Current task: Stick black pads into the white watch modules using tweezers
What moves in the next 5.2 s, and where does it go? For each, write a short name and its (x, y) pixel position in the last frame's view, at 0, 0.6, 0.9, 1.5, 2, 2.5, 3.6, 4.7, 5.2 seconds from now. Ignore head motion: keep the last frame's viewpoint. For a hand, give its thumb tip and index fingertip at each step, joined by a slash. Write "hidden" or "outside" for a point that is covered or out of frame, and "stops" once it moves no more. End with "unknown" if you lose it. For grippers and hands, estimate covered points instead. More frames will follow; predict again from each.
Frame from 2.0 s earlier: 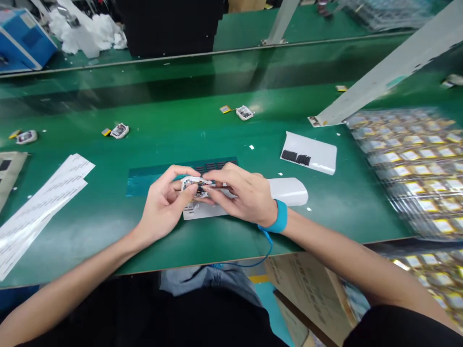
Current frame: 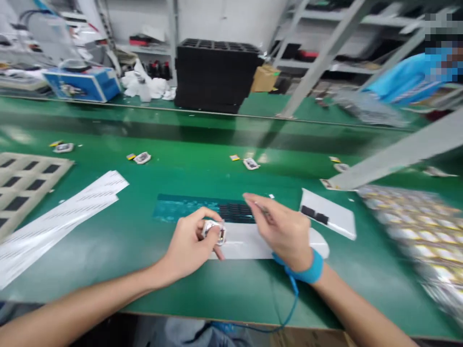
metal tweezers: (265, 211) hidden hidden hidden (233, 260) (245, 258) (279, 238) (245, 212) (271, 216)
white watch module with battery: (214, 231) (215, 234) (215, 233) (222, 239) (220, 242) (220, 238) (208, 224) (216, 228) (219, 230)
left hand: (224, 229)/(220, 226) (223, 234)/(216, 225) (225, 232)/(215, 225) (224, 232)/(220, 231) (224, 241)/(218, 237) (230, 236)/(217, 233) (219, 226)/(219, 229) unknown
right hand: (249, 205)/(238, 196) (239, 231)/(221, 225) (242, 230)/(225, 228) (240, 232)/(232, 230) (235, 239)/(221, 230) (237, 237)/(223, 230) (268, 225)/(236, 234) (236, 204)/(229, 220) (267, 205)/(252, 219)

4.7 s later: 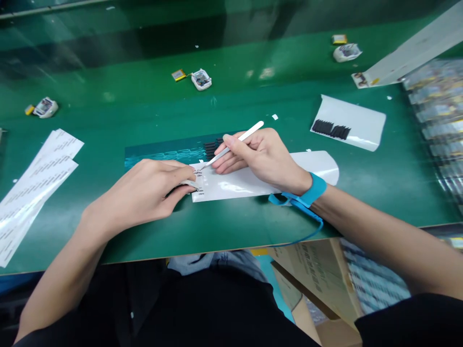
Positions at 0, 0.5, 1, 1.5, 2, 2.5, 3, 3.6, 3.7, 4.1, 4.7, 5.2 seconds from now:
metal tweezers: (234, 144) (270, 135) (260, 145) (268, 149) (266, 151) (277, 110) (251, 132) (264, 133) (275, 155) (238, 195) (235, 199) (244, 190)
white watch module with battery: (193, 173) (195, 175) (200, 176) (196, 175) (196, 175) (188, 155) (213, 168) hidden hidden (138, 142) (146, 133) (149, 129)
right hand: (218, 134)/(216, 159) (263, 117)/(240, 149) (249, 137)/(226, 168) (254, 140)/(230, 164) (246, 142)/(227, 174) (257, 110)/(239, 133) (227, 140)/(219, 145) (238, 139)/(231, 128) (241, 152)/(234, 140) (226, 185)/(203, 189) (221, 186)/(204, 185) (228, 172)/(207, 175)

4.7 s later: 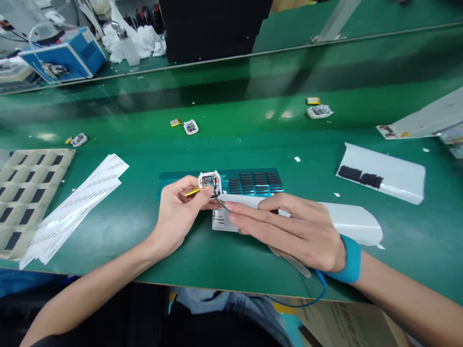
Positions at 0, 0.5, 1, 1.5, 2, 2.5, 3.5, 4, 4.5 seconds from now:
metal tweezers: (262, 237) (271, 230) (263, 233) (287, 199) (261, 224) (262, 210) (273, 196) (252, 229) (243, 236)
white watch module with battery: (211, 184) (212, 181) (173, 153) (145, 132) stops
white watch module with battery: (191, 127) (191, 127) (191, 127) (199, 137) (235, 203) (236, 211) (239, 212) (237, 212) (235, 213)
left hand: (223, 186)/(212, 192) (228, 187)/(211, 179) (165, 122)/(158, 121) (193, 135)/(190, 137) (237, 196)/(229, 190) (238, 201)/(244, 201) (246, 202)/(236, 193) (243, 204)/(230, 199) (233, 203)/(223, 208)
right hand: (248, 221)/(232, 218) (255, 209)/(236, 210) (254, 224)/(234, 228) (273, 196)/(257, 205) (241, 206)/(237, 194) (252, 198)/(246, 201) (273, 180)/(249, 171) (265, 205)/(243, 201) (261, 210)/(236, 198)

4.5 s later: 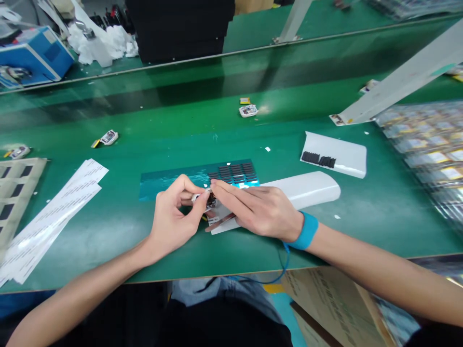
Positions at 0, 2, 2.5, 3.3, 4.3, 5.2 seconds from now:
metal tweezers: (221, 223) hidden (238, 182) (237, 182) (266, 164) (254, 167)
white watch module with battery: (205, 200) (221, 209) (217, 206) (203, 219) (218, 194) (224, 201)
left hand: (210, 194)/(201, 199) (216, 204)/(203, 206) (221, 203)/(214, 199) (203, 219)/(210, 214) (223, 202)/(229, 186) (228, 213)/(232, 189)
right hand: (234, 197)/(213, 190) (220, 194)/(204, 190) (217, 189)/(220, 200) (221, 173)/(222, 200) (254, 160)/(245, 176) (233, 168)/(231, 188)

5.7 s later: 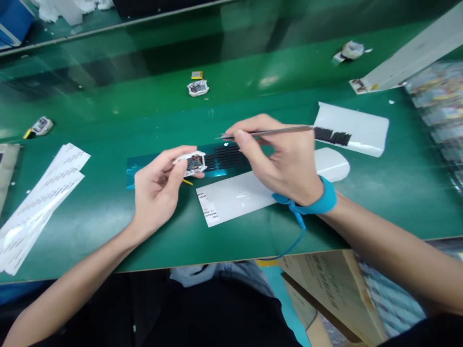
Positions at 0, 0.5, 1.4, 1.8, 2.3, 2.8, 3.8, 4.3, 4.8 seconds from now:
metal tweezers: (266, 132) (241, 142) (260, 179) (236, 210) (224, 214) (225, 215) (242, 194) (239, 182) (237, 171)
white watch module with battery: (192, 163) (200, 175) (160, 143) (171, 161) (171, 165) (172, 162) (132, 108) (124, 98) hidden
white watch module with battery: (198, 88) (198, 88) (198, 88) (198, 88) (198, 88) (198, 88) (198, 88) (147, 72) (207, 167)
left hand: (195, 160)/(197, 154) (200, 168)/(207, 173) (162, 146)/(167, 143) (183, 165)/(170, 169) (183, 167)/(169, 176) (191, 162)/(177, 171) (138, 113)/(129, 109) (163, 94)/(151, 84) (204, 164)/(197, 175)
right hand: (236, 136)/(225, 149) (221, 152)/(222, 165) (235, 161)/(211, 163) (213, 193)/(199, 194) (213, 198)/(197, 193) (213, 197)/(197, 189) (218, 181)/(201, 176) (214, 185)/(198, 177) (227, 175)/(214, 162)

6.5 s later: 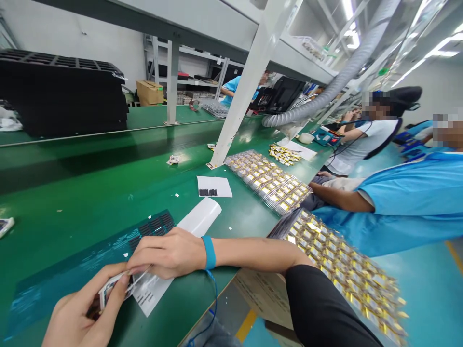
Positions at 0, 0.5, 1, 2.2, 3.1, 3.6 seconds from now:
metal tweezers: (139, 280) (146, 278) (145, 280) (139, 296) (145, 247) (152, 243)
white watch module with battery: (116, 289) (116, 293) (114, 292) (113, 285) (113, 295) (108, 335)
right hand: (134, 264)/(125, 263) (132, 269)/(129, 267) (135, 267)/(128, 265) (145, 269)/(129, 263) (114, 287)/(130, 282) (135, 240)/(145, 265)

